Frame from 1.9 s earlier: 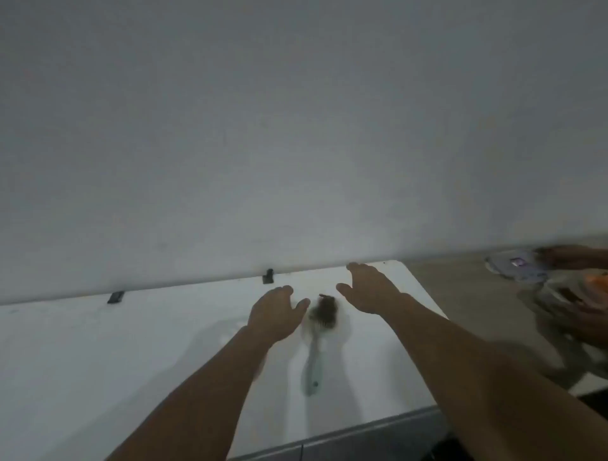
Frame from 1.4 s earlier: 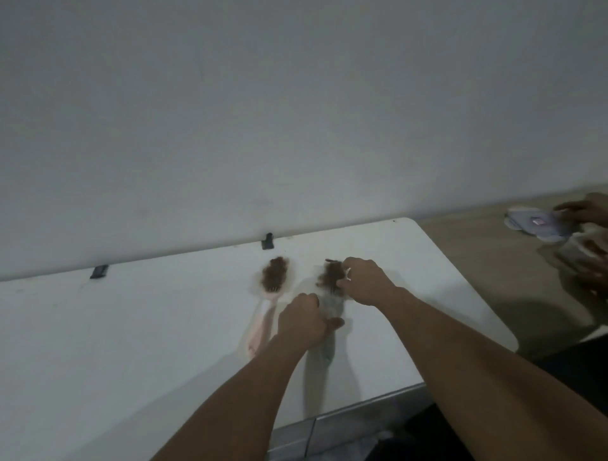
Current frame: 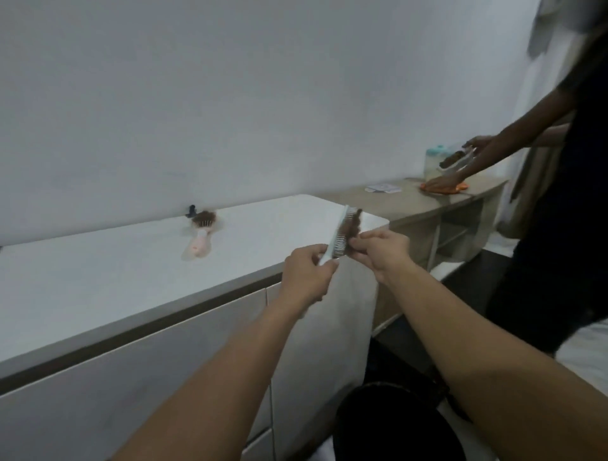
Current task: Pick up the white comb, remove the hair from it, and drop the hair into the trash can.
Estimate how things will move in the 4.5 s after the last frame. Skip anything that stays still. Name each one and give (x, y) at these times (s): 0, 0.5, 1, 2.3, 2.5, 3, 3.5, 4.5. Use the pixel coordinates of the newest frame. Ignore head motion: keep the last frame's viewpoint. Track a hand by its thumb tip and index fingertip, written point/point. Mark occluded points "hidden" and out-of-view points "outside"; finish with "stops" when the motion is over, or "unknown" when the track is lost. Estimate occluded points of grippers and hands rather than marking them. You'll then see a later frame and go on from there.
white comb: (329, 255) (367, 343) (377, 408) (385, 448) (385, 447) (389, 443) (384, 427) (380, 422)
clump of brown hair: (351, 226) (388, 314) (397, 376) (406, 420) (406, 418) (409, 417) (400, 407) (400, 395)
left hand: (336, 257)/(343, 252) (370, 341)/(374, 342) (377, 409)/(381, 408) (388, 451)/(390, 447) (384, 451)/(388, 452) (389, 446)/(396, 448) (384, 425)/(389, 426) (372, 427)/(380, 420)
right hand: (349, 245)/(360, 239) (385, 327)/(396, 312) (390, 389)/(401, 380) (401, 397)/(400, 392) (420, 400)/(418, 396) (413, 408)/(413, 398) (393, 423)/(404, 414) (415, 402)/(408, 398)

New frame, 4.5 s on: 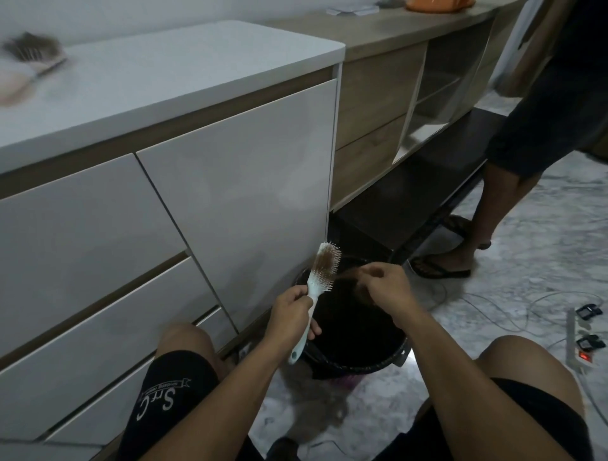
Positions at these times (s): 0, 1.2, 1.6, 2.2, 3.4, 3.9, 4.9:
white comb: (313, 299) (321, 301) (323, 303) (327, 304) (311, 306) (313, 309) (300, 297)
clump of brown hair: (337, 271) (342, 273) (351, 272) (358, 295) (357, 295) (362, 316) (350, 341)
left hand: (307, 303)/(318, 295) (318, 303)/(328, 292) (321, 303)/(329, 292) (325, 304)/(334, 291) (307, 308)/(315, 298) (311, 312)/(318, 302) (297, 306)/(308, 297)
right hand: (358, 275)/(350, 272) (357, 270)/(358, 255) (362, 264)/(358, 259) (351, 267)/(349, 259) (365, 291)/(360, 291) (358, 300)/(352, 293) (361, 300)/(352, 292)

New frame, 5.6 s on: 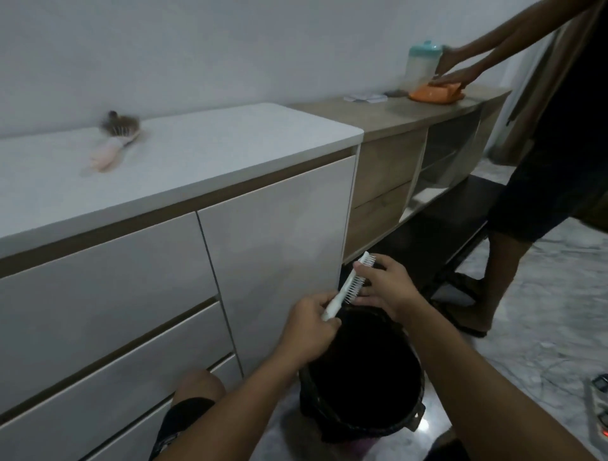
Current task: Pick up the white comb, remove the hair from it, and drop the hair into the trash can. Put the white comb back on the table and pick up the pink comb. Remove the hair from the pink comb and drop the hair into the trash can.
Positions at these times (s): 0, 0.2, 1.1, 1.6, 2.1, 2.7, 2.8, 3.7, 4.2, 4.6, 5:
white comb: (338, 302) (327, 255) (67, 134) (42, 157) stops
pink comb: (114, 145) (114, 145) (114, 145) (116, 151) (127, 156) (133, 140) (126, 132) (248, 197) (296, 294) (303, 344) (301, 353)
clump of brown hair: (122, 125) (122, 125) (122, 125) (109, 128) (119, 117) (132, 103) (138, 91) (275, 146) (317, 254) (324, 304) (323, 317)
left hand: (338, 319)/(344, 295) (323, 274)/(323, 263) (56, 138)/(32, 142) (35, 153)/(17, 166) (43, 160)/(28, 167) (92, 136)/(108, 149) (112, 128)/(122, 138) (267, 173)/(270, 182) (310, 267)/(313, 280) (329, 308)/(324, 330) (320, 321)/(317, 339)
right hand: (353, 265)/(358, 261) (353, 212)/(354, 207) (71, 92)/(72, 83) (109, 139)/(103, 137) (112, 138)/(118, 128) (120, 121)/(131, 116) (121, 115)/(135, 109) (269, 161)/(291, 131) (327, 261)/(334, 251) (330, 309)/(341, 286) (335, 305)/(334, 293)

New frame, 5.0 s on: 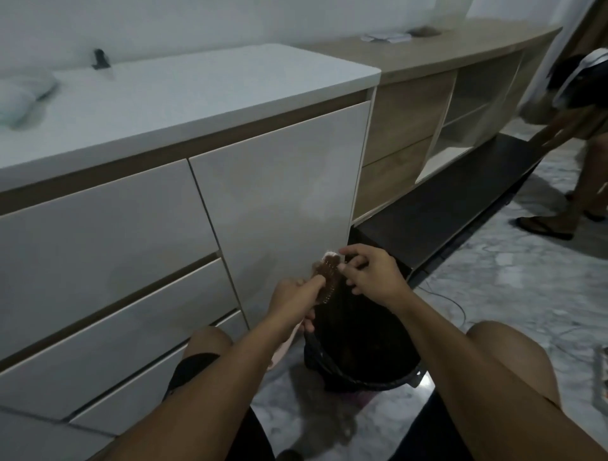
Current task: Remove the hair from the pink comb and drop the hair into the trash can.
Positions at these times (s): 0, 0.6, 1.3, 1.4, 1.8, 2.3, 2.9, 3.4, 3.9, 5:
pink comb: (304, 312) (308, 318) (311, 312) (310, 311) (308, 310) (316, 300) (313, 309) (313, 308) (314, 309) (313, 314)
clump of brown hair: (328, 277) (334, 283) (341, 285) (341, 288) (339, 287) (347, 284) (342, 278) (343, 277) (341, 276) (343, 283)
left hand: (324, 281)/(320, 299) (330, 288)/(325, 308) (331, 297)/(331, 306) (330, 296)/(330, 305) (330, 295)/(328, 304) (335, 293)/(327, 301) (330, 289)/(329, 300) (331, 289)/(329, 301) (328, 287)/(330, 300) (330, 290)/(328, 306)
right hand: (341, 265)/(340, 252) (348, 262)/(344, 262) (349, 261)/(341, 255) (342, 268)/(334, 260) (342, 270)/(337, 265) (347, 270)/(359, 257) (352, 264)/(351, 260) (356, 259)/(353, 256) (359, 256)/(354, 251) (356, 268)/(350, 263)

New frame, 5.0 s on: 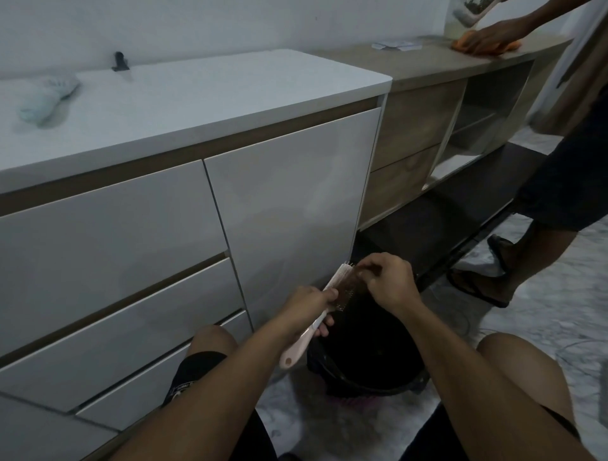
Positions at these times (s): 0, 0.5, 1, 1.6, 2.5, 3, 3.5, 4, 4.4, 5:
pink comb: (318, 316) (318, 314) (317, 311) (318, 312) (320, 310) (322, 307) (320, 302) (322, 301) (323, 302) (321, 296)
clump of brown hair: (349, 286) (340, 289) (337, 287) (341, 286) (344, 288) (349, 284) (345, 283) (352, 283) (351, 288) (348, 299)
left hand: (337, 293)/(334, 308) (325, 300)/(331, 312) (323, 299)/(329, 305) (326, 304)/(330, 310) (327, 302)/(328, 303) (327, 300)/(331, 301) (325, 290)/(326, 293) (327, 291)/(330, 295) (326, 291)/(329, 294) (325, 286)/(330, 289)
right hand: (363, 271)/(356, 266) (349, 279)/(344, 272) (332, 294)/(329, 278) (340, 289)/(334, 277) (344, 279)/(342, 275) (348, 279)/(350, 262) (341, 277)/(346, 269) (360, 269)/(355, 266) (351, 274)/(344, 263) (341, 282)/(338, 271)

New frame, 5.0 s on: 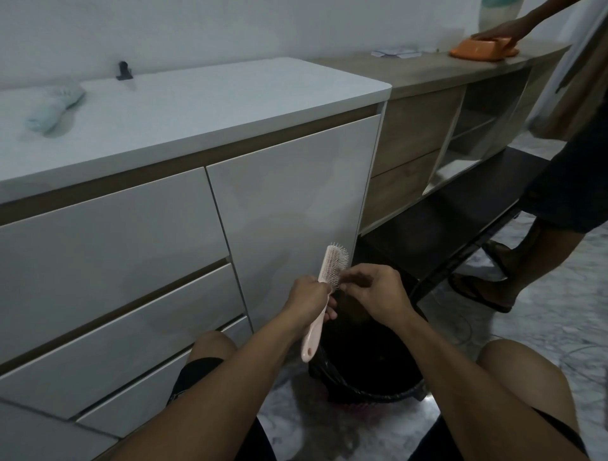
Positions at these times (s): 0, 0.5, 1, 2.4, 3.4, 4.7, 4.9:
pink comb: (322, 301) (322, 300) (311, 299) (342, 303) (353, 291) (350, 289) (345, 290)
clump of brown hair: (350, 304) (353, 306) (379, 290) (388, 301) hidden hidden hidden
left hand: (326, 291)/(331, 294) (328, 288)/(331, 292) (313, 290)/(319, 290) (347, 296)/(349, 298) (359, 294)/(361, 288) (356, 297)/(361, 278) (350, 298)/(355, 276)
right hand: (342, 287)/(339, 276) (344, 286)/(344, 277) (377, 272)/(378, 268) (401, 296)/(399, 297) (396, 287)/(397, 273) (372, 272)/(374, 272) (372, 263)/(382, 256)

